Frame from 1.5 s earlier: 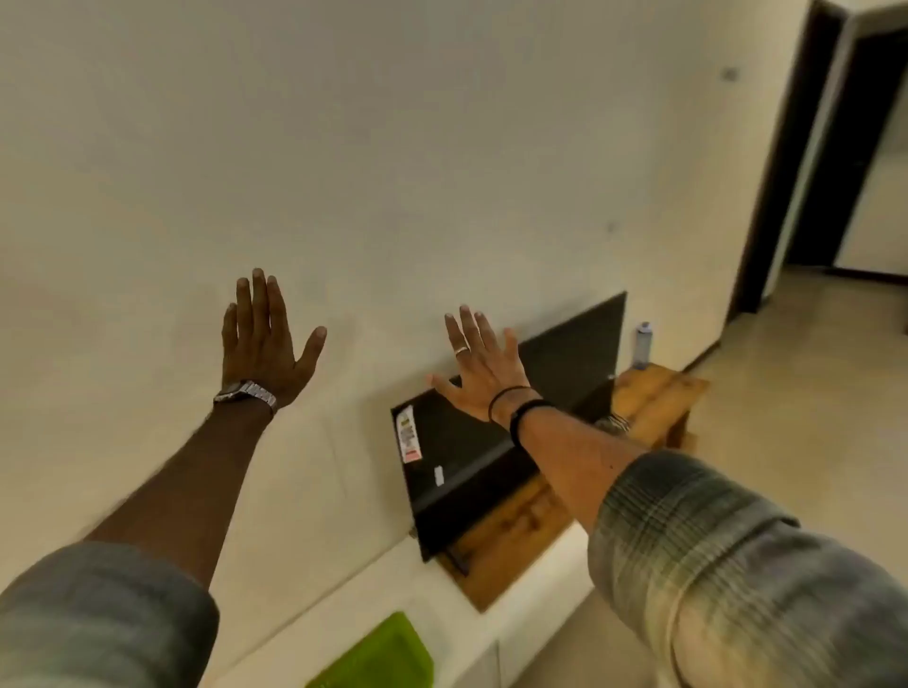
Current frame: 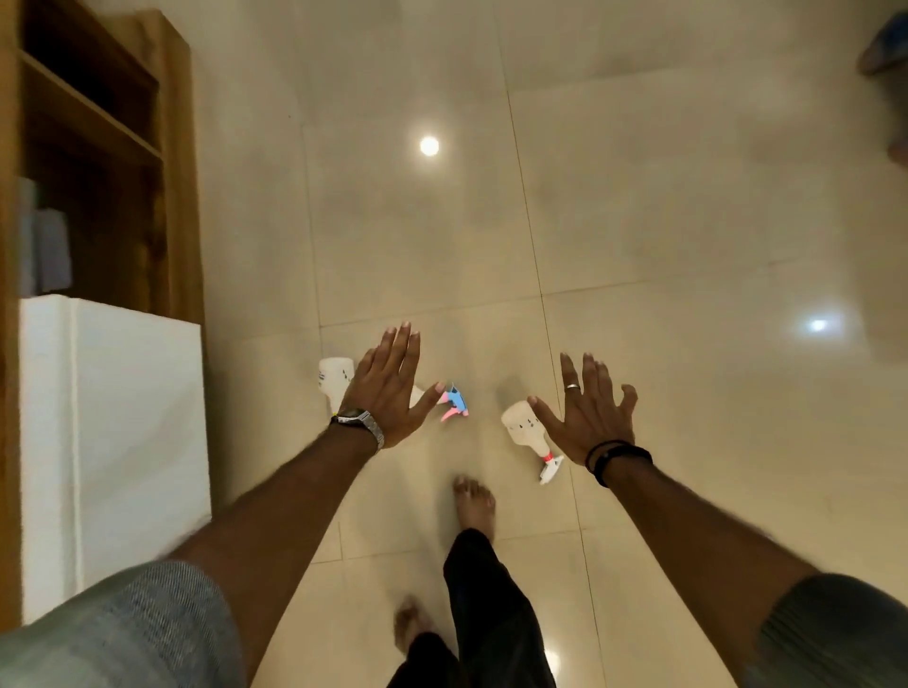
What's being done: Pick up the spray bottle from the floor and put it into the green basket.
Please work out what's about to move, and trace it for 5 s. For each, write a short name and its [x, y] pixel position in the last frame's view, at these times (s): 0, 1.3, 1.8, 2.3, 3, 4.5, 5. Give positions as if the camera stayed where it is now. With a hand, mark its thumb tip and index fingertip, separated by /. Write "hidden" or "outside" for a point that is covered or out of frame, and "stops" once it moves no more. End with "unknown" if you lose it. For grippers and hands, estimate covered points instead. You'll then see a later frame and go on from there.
spray bottle with white trigger and red collar: [528, 433] [503, 430] [476, 444] [366, 520] outside outside outside
left hand: [441, 382]/[414, 332] [496, 434]/[485, 421] [457, 414]/[457, 415] [373, 528]/[354, 529] outside outside outside
right hand: [536, 399]/[568, 357] [493, 440]/[513, 395] [461, 417]/[490, 400] [378, 503]/[356, 483] outside outside outside

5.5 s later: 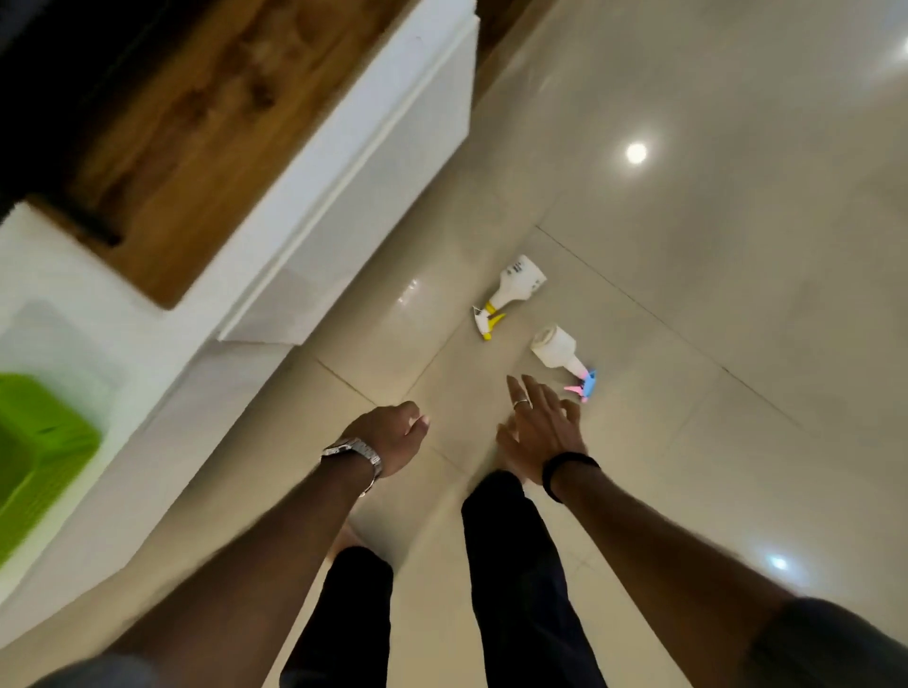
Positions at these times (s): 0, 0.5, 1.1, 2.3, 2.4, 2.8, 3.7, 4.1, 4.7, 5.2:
spray bottle with blue and pink trigger: [562, 353] [562, 353] [565, 358] [477, 159] [386, 168] outside outside outside stops
left hand: [427, 416]/[419, 420] [574, 358]/[568, 336] [550, 363]/[563, 333] [459, 216]/[415, 156] [386, 219]/[338, 166] outside outside [12, 561]/outside [174, 544]/[134, 512] [366, 349]/[350, 312]
right hand: [502, 423]/[513, 375] [593, 386]/[612, 367] [568, 366]/[559, 380] [437, 175]/[452, 155] [367, 185]/[384, 153] outside outside outside/[8, 470] [157, 493]/[121, 447] [463, 338]/[444, 290]

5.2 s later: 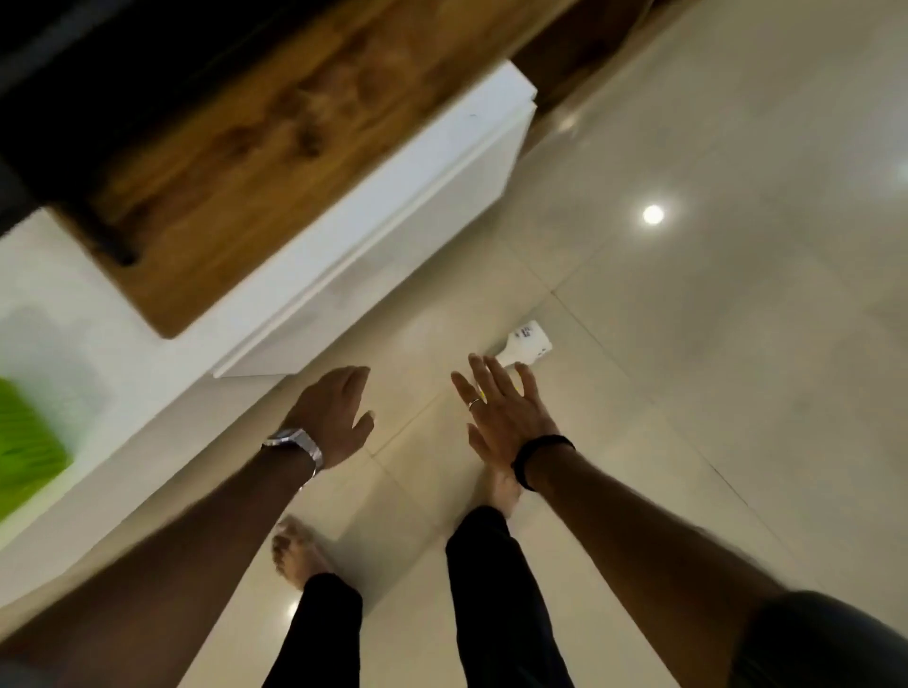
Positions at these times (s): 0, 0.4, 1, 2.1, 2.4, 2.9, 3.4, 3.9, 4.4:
spray bottle with yellow trigger: [522, 346] [522, 346] [527, 347] [470, 318] [353, 341] outside outside outside outside
left hand: [370, 411]/[361, 368] [501, 354]/[497, 322] [523, 364]/[515, 324] [446, 298]/[466, 323] [322, 333]/[340, 323] outside outside outside outside
right hand: [471, 420]/[460, 367] [556, 387]/[558, 347] [539, 371]/[556, 335] [461, 287]/[453, 284] [327, 326]/[327, 311] outside outside outside outside

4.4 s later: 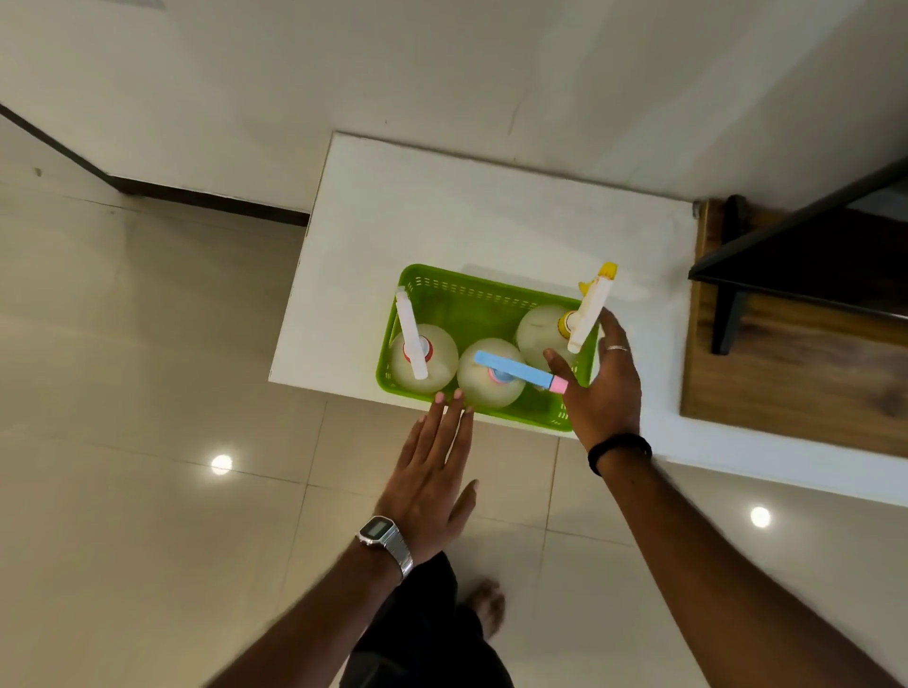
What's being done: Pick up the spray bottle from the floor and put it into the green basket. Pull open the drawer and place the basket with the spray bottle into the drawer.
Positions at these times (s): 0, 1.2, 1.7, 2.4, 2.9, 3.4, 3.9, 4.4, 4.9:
white drawer: hidden [476, 413] [473, 437] [466, 461] [457, 511] [454, 538] [447, 542] stops
left hand: [473, 483]/[465, 410] [295, 385]/[288, 378] [337, 466]/[299, 423] [428, 554]/[412, 484] [398, 665]/[393, 582] outside/[382, 646] [369, 528]/[349, 466] [385, 324]/[401, 343] [380, 360]/[398, 342]
right hand: [553, 352]/[592, 314] [523, 461]/[576, 411] [522, 478]/[594, 442] [459, 559]/[495, 495] [439, 663]/[477, 593] outside/[469, 661] [501, 553]/[547, 508] [582, 384]/[571, 370] [582, 403]/[562, 400]

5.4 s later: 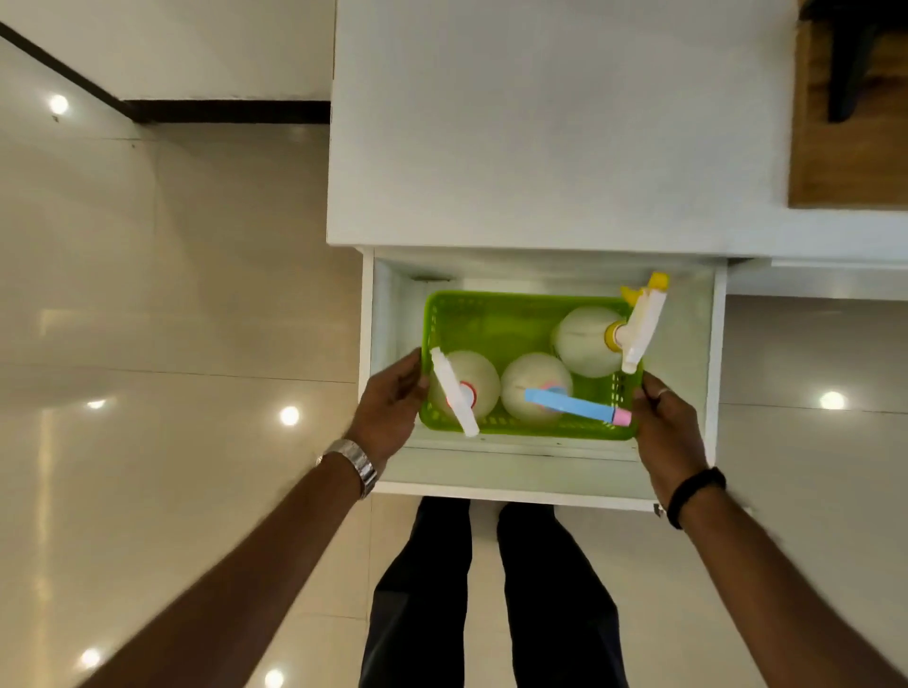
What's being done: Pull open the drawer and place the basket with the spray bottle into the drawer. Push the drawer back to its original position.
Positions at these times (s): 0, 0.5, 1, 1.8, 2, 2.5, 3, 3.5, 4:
green plastic basket: [531, 365] [486, 389] [476, 392] [459, 392] [459, 392] [459, 392] [459, 392] [459, 392] hidden
white drawer: [542, 386] [542, 386] [542, 386] [542, 386] [542, 386] [539, 364] [544, 327] [546, 289] [539, 254]
left hand: [424, 391]/[428, 365] [417, 369]/[433, 383] [396, 364]/[413, 386] [408, 513]/[421, 515] [385, 484]/[408, 504] [380, 422]/[426, 441] [379, 345]/[422, 353] [379, 255]/[425, 288] [371, 196]/[433, 234]
right hand: [633, 392]/[611, 372] [552, 413]/[545, 396] [542, 409]/[543, 396] [571, 471]/[560, 463] [611, 523]/[582, 531] [622, 454]/[587, 451] [631, 374]/[604, 393] [641, 288]/[610, 309] [654, 233]/[605, 250]

